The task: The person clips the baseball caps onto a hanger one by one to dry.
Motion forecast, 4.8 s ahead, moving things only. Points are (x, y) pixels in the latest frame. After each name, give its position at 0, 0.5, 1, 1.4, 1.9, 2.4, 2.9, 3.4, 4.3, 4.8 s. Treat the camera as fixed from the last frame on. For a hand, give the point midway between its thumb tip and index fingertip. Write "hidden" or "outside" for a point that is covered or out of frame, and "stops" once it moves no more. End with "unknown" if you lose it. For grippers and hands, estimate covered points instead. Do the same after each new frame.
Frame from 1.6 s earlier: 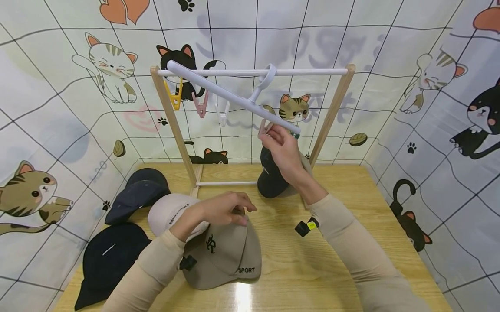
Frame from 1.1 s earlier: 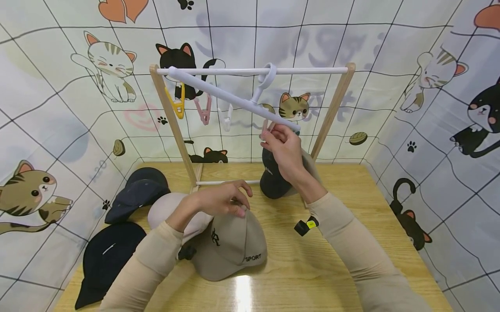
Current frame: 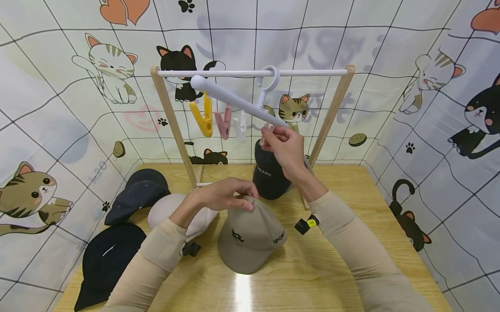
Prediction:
khaki SPORT baseball cap: (250, 235) (251, 232) (254, 223) (259, 210) (262, 204) (261, 192) (262, 185) (265, 181) stops
left hand: (256, 207) (258, 206) (260, 200) (262, 190) (261, 179) (260, 165) (259, 156) (258, 151) (259, 148) (261, 147)

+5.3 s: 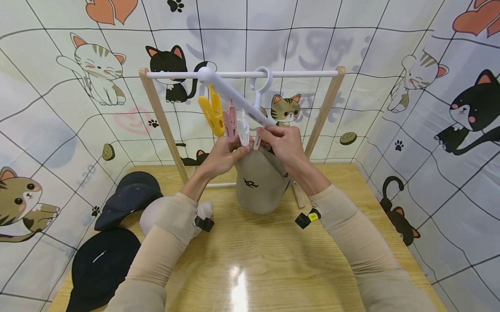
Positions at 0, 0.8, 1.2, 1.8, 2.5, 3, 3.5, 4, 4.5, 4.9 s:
left hand: (255, 144) (255, 142) (254, 143) (254, 142) (253, 141) (248, 143) (226, 155) (210, 176) (212, 203) (215, 225)

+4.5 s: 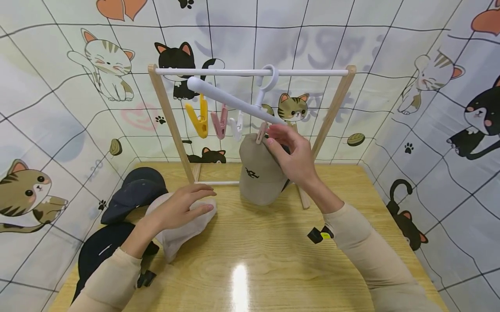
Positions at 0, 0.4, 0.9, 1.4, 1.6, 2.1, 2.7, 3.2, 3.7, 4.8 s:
white COLORADO baseball cap: (180, 229) (180, 229) (180, 229) (170, 213) (170, 213) (169, 217) (185, 236) (211, 242) (238, 220) (246, 210)
left hand: (217, 202) (219, 223) (216, 235) (211, 224) (204, 228) (202, 225) (207, 212) (222, 207) (230, 200) (236, 183)
right hand: (272, 134) (261, 134) (250, 130) (240, 127) (238, 127) (237, 125) (235, 125) (235, 126) (235, 127) (238, 128)

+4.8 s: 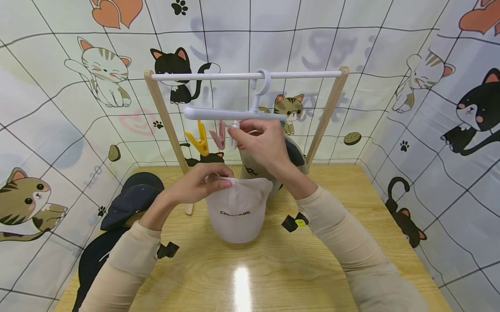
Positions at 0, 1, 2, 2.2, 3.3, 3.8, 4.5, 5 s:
white COLORADO baseball cap: (237, 210) (244, 191) (246, 189) (246, 190) (247, 189) (245, 188) (242, 181) (242, 178)
left hand: (234, 185) (232, 161) (231, 155) (234, 152) (232, 150) (230, 148) (230, 146) (229, 142)

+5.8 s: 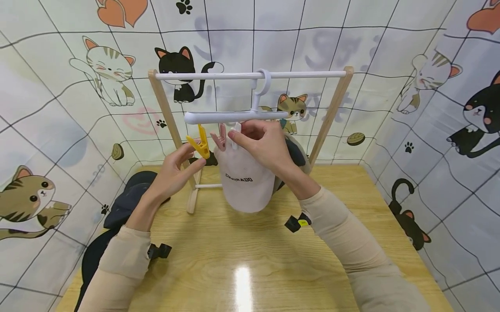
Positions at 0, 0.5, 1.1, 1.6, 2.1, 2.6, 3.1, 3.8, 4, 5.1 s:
black baseball cap with white logo: (94, 256) (94, 256) (94, 256) (94, 256) (94, 256) (94, 256) (116, 274) (120, 272) (122, 270) (156, 251)
white hanger with colored clips: (242, 116) (241, 115) (239, 115) (239, 110) stops
left hand: (207, 152) (193, 166) (168, 194) (161, 233) (155, 250) (150, 254) (151, 249) (154, 241) (155, 240) (178, 217)
right hand: (235, 135) (236, 134) (238, 131) (242, 131) (230, 136) (216, 136) (208, 127) (203, 122) (202, 121) (196, 122)

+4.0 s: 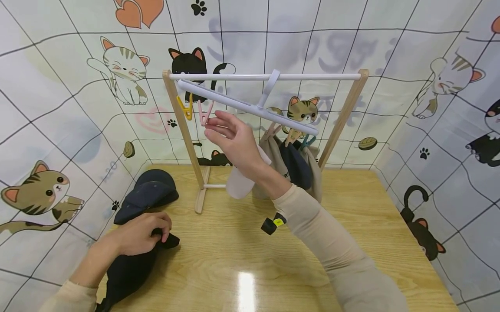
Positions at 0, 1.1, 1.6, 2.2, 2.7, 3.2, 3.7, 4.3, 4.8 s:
black baseball cap with white logo: (134, 267) (167, 254) (194, 236) (216, 217) (209, 226) (211, 222) (209, 218) (222, 220) (230, 210)
left hand: (164, 238) (187, 216) (193, 200) (206, 189) (215, 193) (216, 199) (214, 195) (214, 193) (217, 187)
right hand: (213, 121) (208, 123) (212, 127) (217, 125) (215, 128) (217, 129) (218, 130) stops

